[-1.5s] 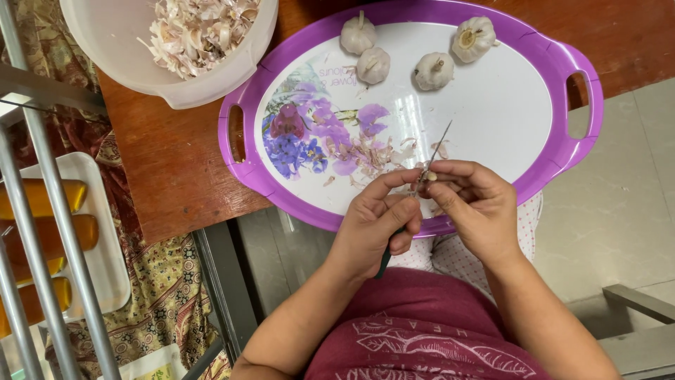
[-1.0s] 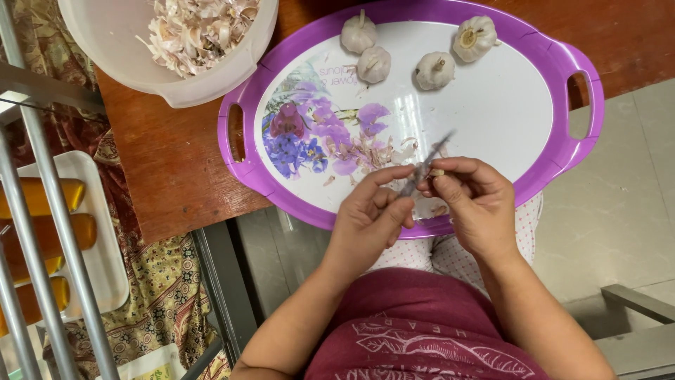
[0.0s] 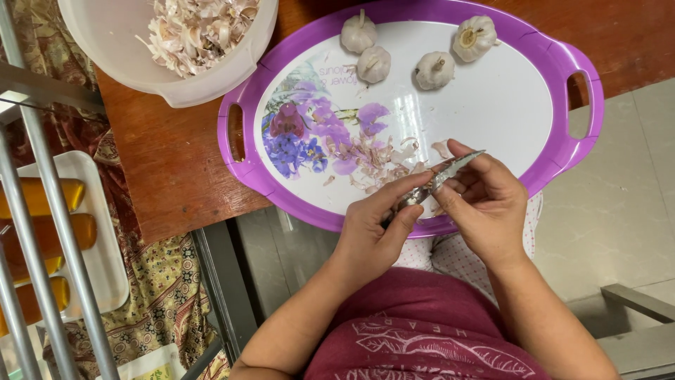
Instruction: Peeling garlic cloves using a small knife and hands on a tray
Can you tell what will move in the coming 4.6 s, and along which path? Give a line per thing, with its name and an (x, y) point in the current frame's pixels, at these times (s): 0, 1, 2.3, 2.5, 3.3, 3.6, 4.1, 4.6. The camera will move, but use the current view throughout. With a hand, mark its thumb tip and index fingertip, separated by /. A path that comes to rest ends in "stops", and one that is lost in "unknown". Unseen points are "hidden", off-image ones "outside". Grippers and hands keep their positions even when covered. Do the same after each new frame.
small knife with dark green handle: (416, 195) (408, 200) (383, 171) (370, 174) (378, 181) (422, 202) stops
garlic clove: (436, 179) (441, 171) outside hidden hidden hidden hidden hidden
garlic clove: (440, 211) (440, 211) (440, 211) (440, 211) (423, 207) (434, 175) stops
left hand: (421, 203)/(430, 172) (410, 205)/(417, 173) (384, 181)/(384, 150) (372, 178)/(373, 156) (379, 191)/(378, 157) (423, 213)/(424, 175) (419, 210)/(422, 175) (420, 208)/(426, 178)
right hand: (434, 189)/(456, 146) (442, 175)/(448, 163) (447, 4)/outside (422, 2)/outside (438, 209)/(422, 196) (443, 175)/(437, 160) (442, 179)/(431, 166) (440, 176)/(431, 166)

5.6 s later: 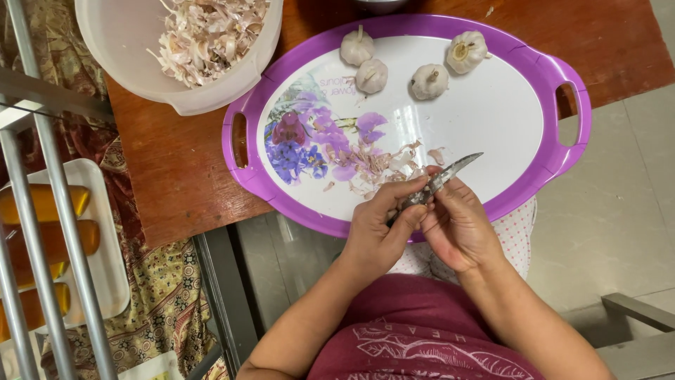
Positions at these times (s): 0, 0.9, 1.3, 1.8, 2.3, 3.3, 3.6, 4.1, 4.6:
small knife with dark green handle: (417, 196) (425, 197) (415, 193) (423, 193) (407, 190) (402, 189) (404, 196) (401, 201) (405, 202)
left hand: (422, 206)/(427, 178) (427, 203)/(435, 174) (415, 203)/(422, 178) (424, 204)/(430, 181) (409, 202)/(408, 172) (402, 197)/(406, 168) (410, 205)/(410, 169) (407, 209)/(416, 174) (406, 210)/(417, 185)
right hand: (434, 182)/(429, 171) (443, 179)/(438, 165) (432, 180)/(429, 166) (440, 179)/(440, 168) (433, 185)/(439, 162) (433, 189)/(448, 164) (433, 183)/(439, 175) (431, 191)/(440, 184) (432, 185)/(435, 175)

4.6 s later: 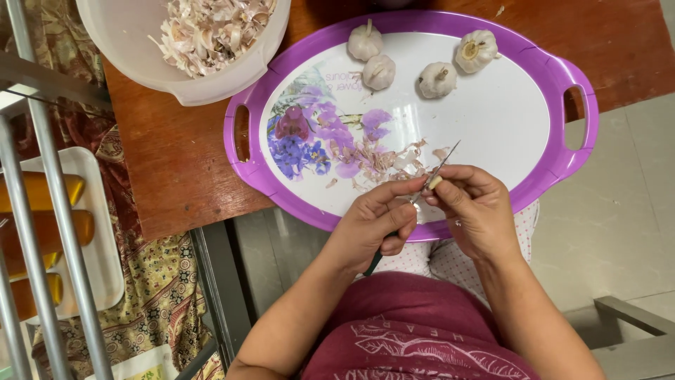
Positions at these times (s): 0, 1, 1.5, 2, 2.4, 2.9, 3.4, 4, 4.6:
small knife with dark green handle: (412, 201) (416, 201) (407, 202) (417, 200) (428, 204) (422, 201) (415, 201) (418, 196) (427, 201)
garlic clove: (435, 183) (439, 181) (426, 178) (435, 178) (443, 175) (436, 177) (436, 173) (450, 173) (445, 176)
left hand: (413, 208)/(425, 183) (422, 207)/(432, 175) (407, 208)/(419, 178) (418, 206)/(429, 176) (429, 210)/(436, 178) (425, 209)/(431, 175) (417, 206)/(427, 176) (419, 204)/(424, 168) (429, 206)/(435, 172)
right hand: (439, 184)/(442, 174) (447, 186)/(511, 138) (428, 183)/(474, 136) (439, 182)/(483, 138) (444, 185)/(491, 139) (437, 182)/(481, 144) (437, 179)/(444, 168) (455, 178)/(458, 165) (446, 181)/(454, 173)

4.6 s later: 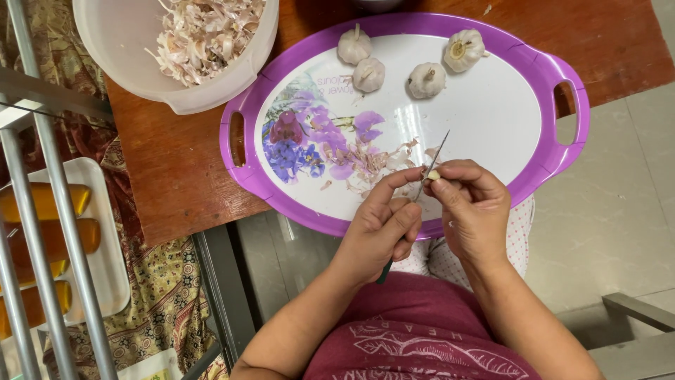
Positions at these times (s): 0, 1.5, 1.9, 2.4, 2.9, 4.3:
left hand: (416, 205)/(423, 171) (412, 203)/(420, 179) (410, 205)/(418, 178) (407, 207)/(408, 171) (416, 213)/(425, 180) (412, 204)/(421, 170)
right hand: (435, 179)/(443, 171) (436, 181)/(432, 171) (435, 178)/(428, 168) (441, 172)/(435, 169) (440, 175)/(434, 170) (439, 179)/(433, 163)

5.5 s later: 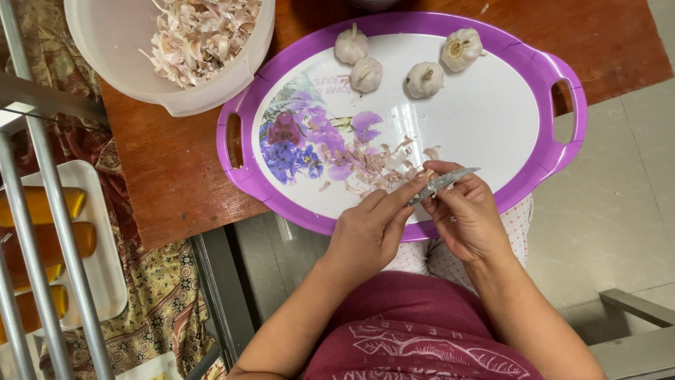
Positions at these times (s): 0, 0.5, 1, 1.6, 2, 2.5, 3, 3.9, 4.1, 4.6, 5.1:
small knife with dark green handle: (412, 201) (383, 183) (369, 166) (313, 158) (261, 169) (258, 168) (258, 172) (259, 168) (259, 169) (277, 174) (387, 178)
garlic clove: (429, 175) (426, 176) (427, 19) hidden hidden hidden hidden hidden hidden hidden hidden
small pile of garlic skins: (381, 168) (381, 168) (381, 168) (381, 168) (368, 177) (296, 159) (339, 119) (179, 13) hidden hidden hidden
whole garlic bulb: (424, 80) (424, 80) (424, 80) (424, 80) (424, 80) (424, 80) (424, 80) (424, 80) (424, 80) (424, 84) (431, 133)
left hand: (410, 207)/(427, 181) (382, 189)/(392, 158) (362, 180)/(372, 150) (310, 171)/(314, 144) (263, 175)/(254, 145) (258, 175)/(242, 145) (257, 179)/(243, 147) (261, 178)/(246, 144) (262, 179)/(245, 145) (277, 180)/(260, 144) (376, 197)/(396, 168)
right hand: (433, 184)/(429, 167) (432, 181)/(428, 163) (432, 21)/outside (389, 146)/(377, 112) (393, 235)/(380, 144) (289, 177)/(285, 167) (331, 116)/(342, 109) (198, 17)/outside outside (408, 98)/(424, 57) (410, 155)/(427, 115)

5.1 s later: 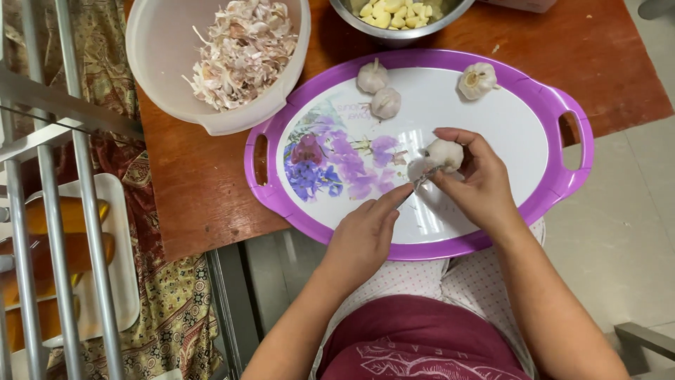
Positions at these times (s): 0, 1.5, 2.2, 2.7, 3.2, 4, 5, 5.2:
small knife with dark green handle: (406, 193) (416, 212) (418, 207) (407, 215) (405, 221) (417, 206) (387, 174) (378, 180)
whole garlic bulb: (445, 154) (450, 197) (452, 187) (454, 183) (458, 174) (455, 170) (450, 174) (446, 178)
left hand: (395, 211)/(414, 184) (383, 230)/(415, 208) (399, 228)/(422, 206) (407, 221)/(415, 200) (404, 228)/(413, 213) (402, 225)/(416, 206) (402, 186)/(404, 173) (442, 190)/(450, 171)
right hand: (426, 174)/(443, 137) (433, 221)/(430, 183) (431, 210)/(440, 169) (431, 202)/(446, 163) (476, 174)/(464, 153) (475, 166)/(463, 148) (472, 169)/(456, 151) (462, 174)/(444, 156)

